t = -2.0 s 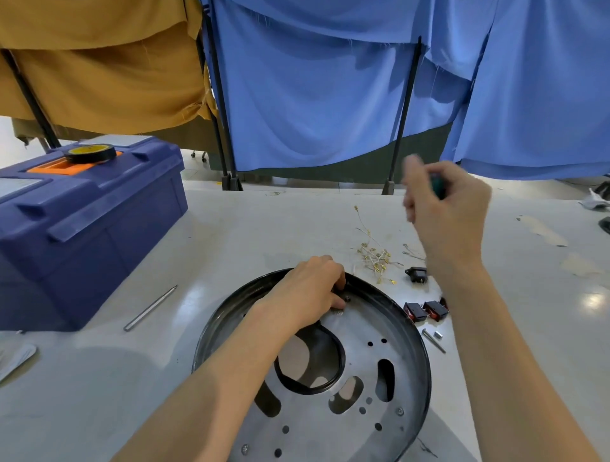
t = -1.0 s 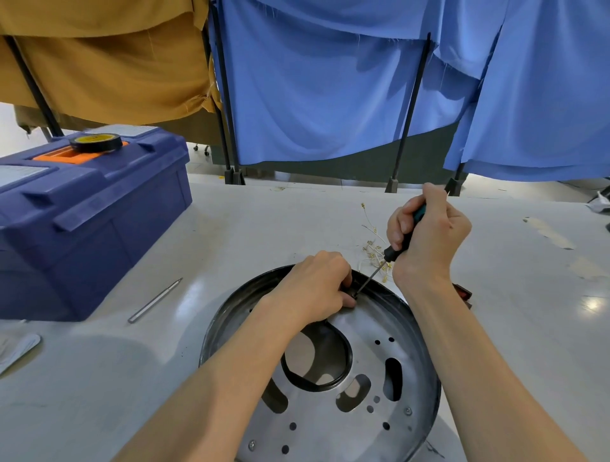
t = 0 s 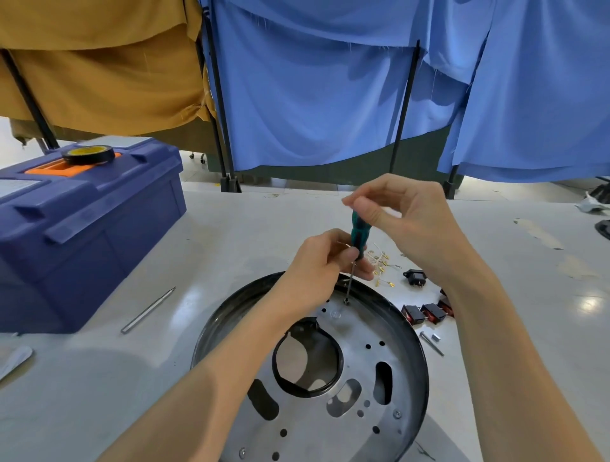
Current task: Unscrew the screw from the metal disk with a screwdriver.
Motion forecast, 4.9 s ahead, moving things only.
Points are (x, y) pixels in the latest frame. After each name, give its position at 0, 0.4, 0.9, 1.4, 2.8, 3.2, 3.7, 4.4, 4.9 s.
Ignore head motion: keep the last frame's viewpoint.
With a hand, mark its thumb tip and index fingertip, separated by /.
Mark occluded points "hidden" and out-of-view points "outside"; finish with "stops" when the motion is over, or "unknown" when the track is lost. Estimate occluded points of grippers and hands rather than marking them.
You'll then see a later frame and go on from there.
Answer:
teal-handled screwdriver: (357, 250) (353, 249) (358, 249) (354, 247) (381, 207) (384, 244) hidden hidden hidden
left hand: (353, 250)/(361, 248) (364, 249)/(360, 241) (366, 255)/(362, 240) (363, 253)/(373, 250) (349, 275)/(344, 256) (346, 300)/(347, 287) (348, 295)/(343, 292) (322, 295)/(350, 280) (322, 299)/(339, 280)
right hand: (353, 205)/(349, 202) (342, 218)/(339, 201) (342, 227)/(341, 205) (351, 225)/(344, 197) (396, 176)/(399, 160) (358, 247)/(354, 255) (335, 259)/(361, 282) (334, 257)/(363, 278) (340, 262)/(367, 274)

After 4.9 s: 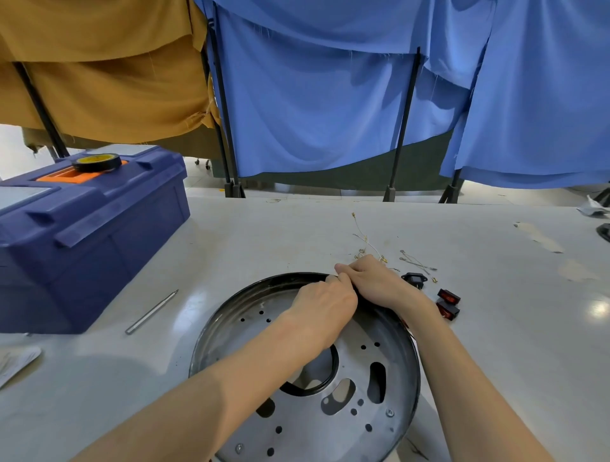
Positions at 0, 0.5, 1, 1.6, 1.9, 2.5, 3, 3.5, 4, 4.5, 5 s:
teal-handled screwdriver: hidden hidden (404, 319) (423, 272) (489, 325) (482, 314) (390, 280) (416, 319) (408, 322) (423, 229) (369, 245)
round perforated metal disk: (305, 370) (305, 370) (305, 369) (305, 370) (304, 370) (304, 370) (293, 359) (269, 347) (266, 347) (288, 363) (290, 365)
long silver screw: hidden hidden (350, 292) (396, 285) (455, 346) (441, 344) stops
left hand: (320, 302)/(336, 283) (335, 297)/(340, 283) (341, 263)/(335, 265) (356, 283)/(349, 256) (349, 301)/(350, 264) (336, 288)/(346, 268) (295, 258)/(299, 259) (256, 247)/(271, 248) (257, 244)/(273, 247) (279, 265)/(301, 260) (291, 260)/(305, 256)
right hand: (337, 265)/(363, 277) (341, 269)/(366, 277) (341, 259)/(358, 287) (390, 290)/(401, 294) (451, 335)/(456, 327) (411, 293)/(439, 316) (351, 285)/(381, 304) (360, 289)/(369, 304) (353, 295)/(349, 302) (453, 183)/(455, 164) (381, 200)/(378, 196)

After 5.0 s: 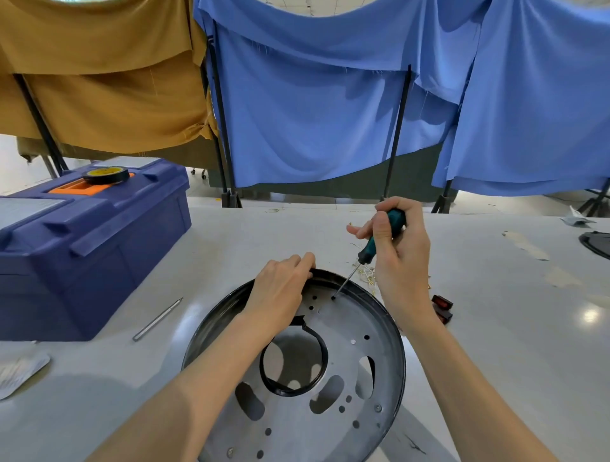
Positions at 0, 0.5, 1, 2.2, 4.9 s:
teal-handled screwdriver: (368, 253) (363, 257) (352, 270) (352, 265) (350, 254)
round perforated metal disk: (295, 368) (297, 370) (301, 373) (312, 370) (248, 331)
left hand: (294, 268)/(307, 264) (294, 272)/(310, 263) (302, 274)/(314, 268) (305, 274)/(325, 261) unknown
right hand: (379, 212)/(375, 208) (368, 219)/(367, 218) (345, 252)/(346, 238) (337, 245)/(338, 224) (323, 244)/(322, 252)

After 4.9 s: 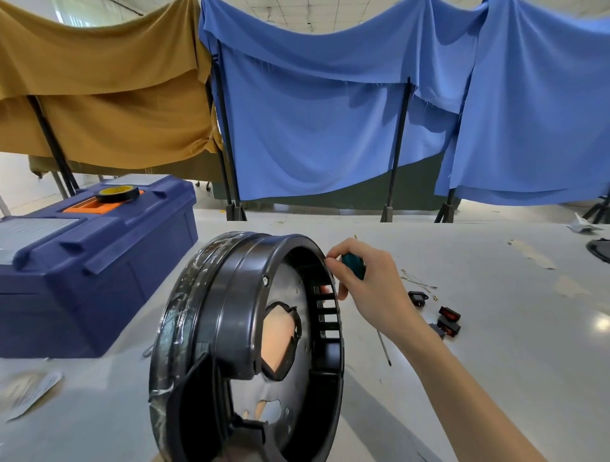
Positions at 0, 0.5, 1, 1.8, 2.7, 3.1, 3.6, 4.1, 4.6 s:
teal-handled screwdriver: (356, 269) (358, 267) (419, 259) (383, 294) (384, 285) (389, 295) (432, 249) (369, 278) (364, 280)
round perforated metal disk: (257, 348) (281, 347) (298, 346) (316, 365) (322, 370) (326, 382) (331, 387) stops
right hand: (330, 259)/(328, 267) (345, 256)/(340, 265) (421, 217)/(422, 206) (373, 309)/(388, 307) (364, 299)/(379, 300) (382, 313)/(389, 312) (468, 196)/(436, 215) (369, 242)/(376, 273) (361, 247)/(365, 272)

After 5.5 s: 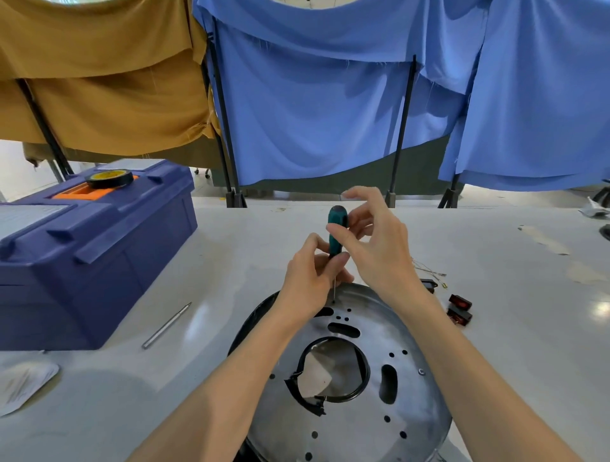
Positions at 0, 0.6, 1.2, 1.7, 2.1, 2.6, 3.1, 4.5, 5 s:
left hand: (344, 252)/(333, 258) (345, 254)/(334, 258) (339, 251)/(349, 260) (336, 256)/(349, 258) (338, 254)/(349, 246) (334, 253)/(348, 260) (336, 254)/(345, 261) (340, 254)/(343, 256) (339, 259)/(341, 257)
right hand: (329, 226)/(339, 203) (339, 230)/(329, 208) (350, 239)/(338, 201) (338, 233)/(337, 206) (341, 230)/(332, 196) (333, 235)/(338, 195) (347, 240)/(337, 198) (339, 235)/(335, 202) (327, 238)/(333, 205)

